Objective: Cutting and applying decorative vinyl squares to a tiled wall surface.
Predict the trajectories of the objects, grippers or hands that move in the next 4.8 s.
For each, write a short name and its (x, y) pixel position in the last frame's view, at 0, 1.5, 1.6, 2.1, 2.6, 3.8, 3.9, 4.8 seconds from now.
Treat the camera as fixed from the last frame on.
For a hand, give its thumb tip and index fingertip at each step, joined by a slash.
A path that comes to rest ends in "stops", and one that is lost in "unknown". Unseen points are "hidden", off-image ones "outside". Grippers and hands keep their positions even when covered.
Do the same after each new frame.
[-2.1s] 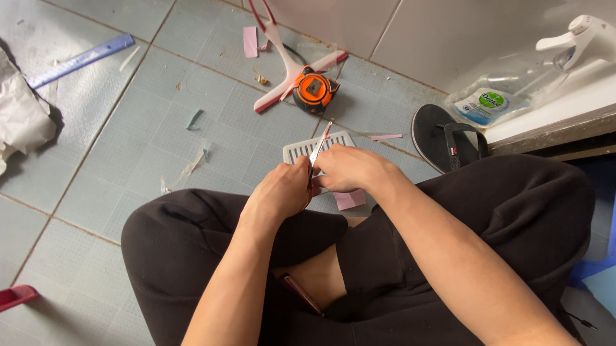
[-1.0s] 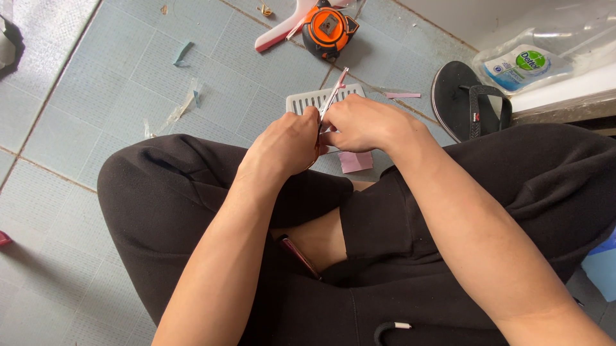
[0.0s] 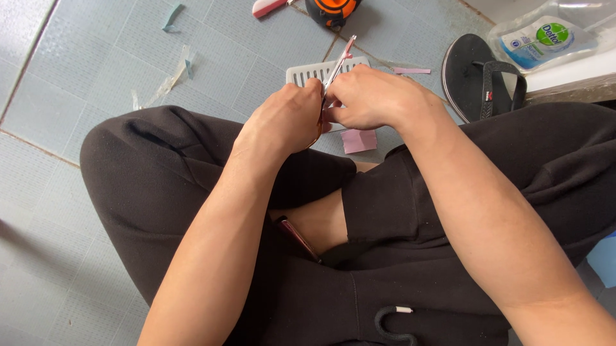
right hand: (328, 120)/(336, 116) (329, 111)/(331, 107) (328, 111)/(331, 107) (332, 113)/(331, 106) (332, 120)/(331, 111) (338, 120)/(335, 114) (338, 120)/(335, 114) (336, 104)/(338, 100)

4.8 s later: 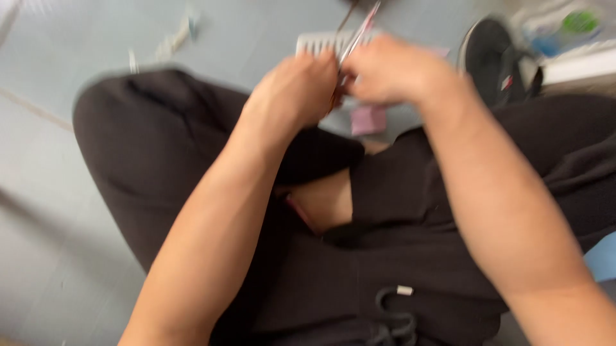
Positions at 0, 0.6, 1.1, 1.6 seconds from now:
scissors with amber handles: (343, 58) (334, 72) (309, 53) (306, 47)
white slotted plastic tray: (342, 65) (342, 65) (342, 84) (346, 93)
left hand: (340, 100)/(324, 75) (331, 105)/(318, 89) (317, 92)/(302, 68) (317, 82)/(302, 60)
right hand: (349, 87)/(350, 83) (339, 100)/(338, 105) (326, 112)/(316, 76) (316, 106)/(308, 74)

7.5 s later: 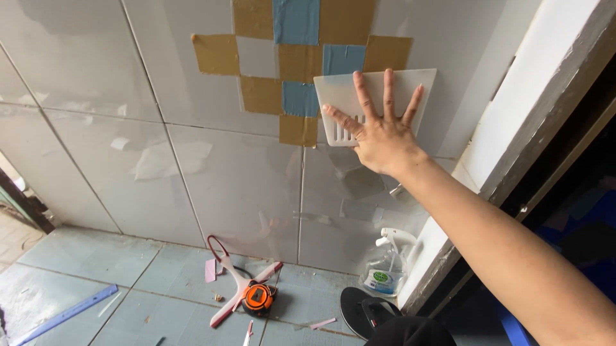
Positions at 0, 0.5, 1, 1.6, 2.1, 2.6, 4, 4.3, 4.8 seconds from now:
white slotted plastic tray: (373, 106) (369, 107) (369, 109) (381, 104) (359, 111) (362, 104) (355, 142) (337, 234) (331, 312)
pink vinyl square: hidden hidden hidden hidden hidden hidden hidden (261, 266) (256, 309)
right hand: (351, 144)/(325, 111) (346, 146)/(319, 112) (366, 123)/(345, 111) (372, 118)/(364, 104) (577, 130)/(506, 51) unknown

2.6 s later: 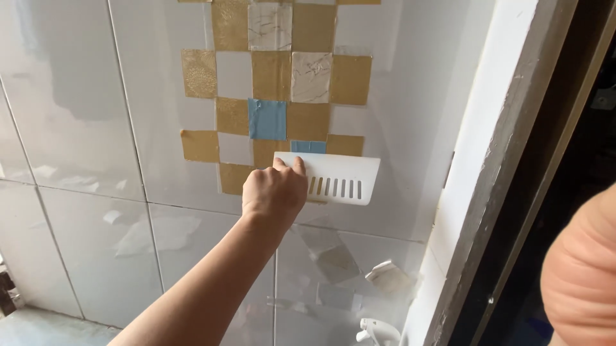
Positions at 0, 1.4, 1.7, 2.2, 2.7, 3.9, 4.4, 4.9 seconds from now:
white slotted plastic tray: (326, 177) (320, 209) (303, 298) outside outside outside outside outside
pink vinyl square: hidden hidden (220, 328) outside outside outside outside outside
left hand: (287, 182)/(288, 164) (278, 222)/(278, 198) (228, 299)/(228, 288) outside outside outside stops

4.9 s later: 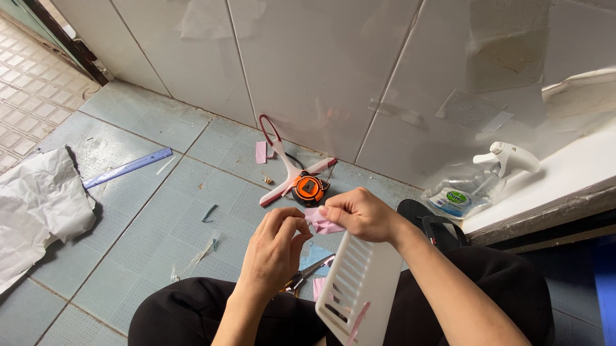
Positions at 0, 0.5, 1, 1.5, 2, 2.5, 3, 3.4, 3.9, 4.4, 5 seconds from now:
white slotted plastic tray: (361, 286) (358, 288) (355, 291) (357, 284) (350, 292) (359, 291) (365, 293) (362, 293) (369, 294) stops
pink vinyl square: (323, 221) (321, 223) (321, 227) (323, 215) (315, 218) (317, 225) (316, 229) (320, 223) (325, 233) (333, 241) (333, 239)
left hand: (308, 237)/(304, 227) (310, 234)/(304, 222) (307, 234)/(304, 225) (308, 236)/(303, 227) (317, 233)/(309, 219) (305, 236)/(307, 225) (300, 238)/(300, 222) (310, 236)/(291, 209) (305, 235)/(302, 226) (317, 239)/(308, 233) (323, 247)/(314, 232)
right hand: (323, 213)/(336, 226) (321, 214)/(329, 225) (316, 219)/(325, 231) (326, 202)/(344, 219) (316, 211)/(323, 225) (324, 209)/(342, 230) (330, 222)/(339, 232) (332, 219)/(340, 229) (332, 222)/(340, 232) (323, 224)/(330, 234) (326, 222)/(334, 234)

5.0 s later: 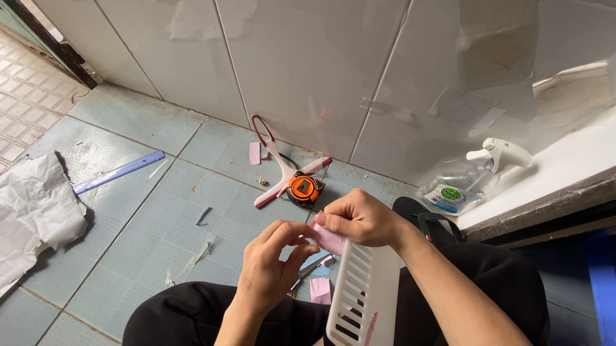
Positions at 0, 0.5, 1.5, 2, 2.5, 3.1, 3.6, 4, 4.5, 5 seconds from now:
white slotted plastic tray: (366, 293) (364, 294) (363, 291) (363, 289) (379, 282) (360, 279) (360, 282) (360, 281) (357, 283) (353, 279)
pink vinyl square: (327, 238) (328, 243) (327, 241) (327, 238) (334, 230) (321, 226) (325, 232) (322, 228) (320, 231) (322, 236)
left hand: (317, 247)/(308, 232) (315, 246)/(311, 234) (321, 250)/(318, 239) (323, 247)/(317, 229) (320, 253)/(318, 244) (287, 225)/(283, 216) (317, 253)/(316, 232) (311, 246)/(307, 236) (307, 237)/(301, 227) (320, 250)/(315, 239)
right hand: (321, 222)/(329, 233) (316, 230)/(325, 238) (314, 227)/(329, 238) (315, 225)/(322, 234) (329, 209)/(335, 220) (324, 203)/(352, 215) (322, 209)/(349, 220) (322, 208)/(353, 218) (319, 214)/(344, 221) (315, 226)/(341, 230)

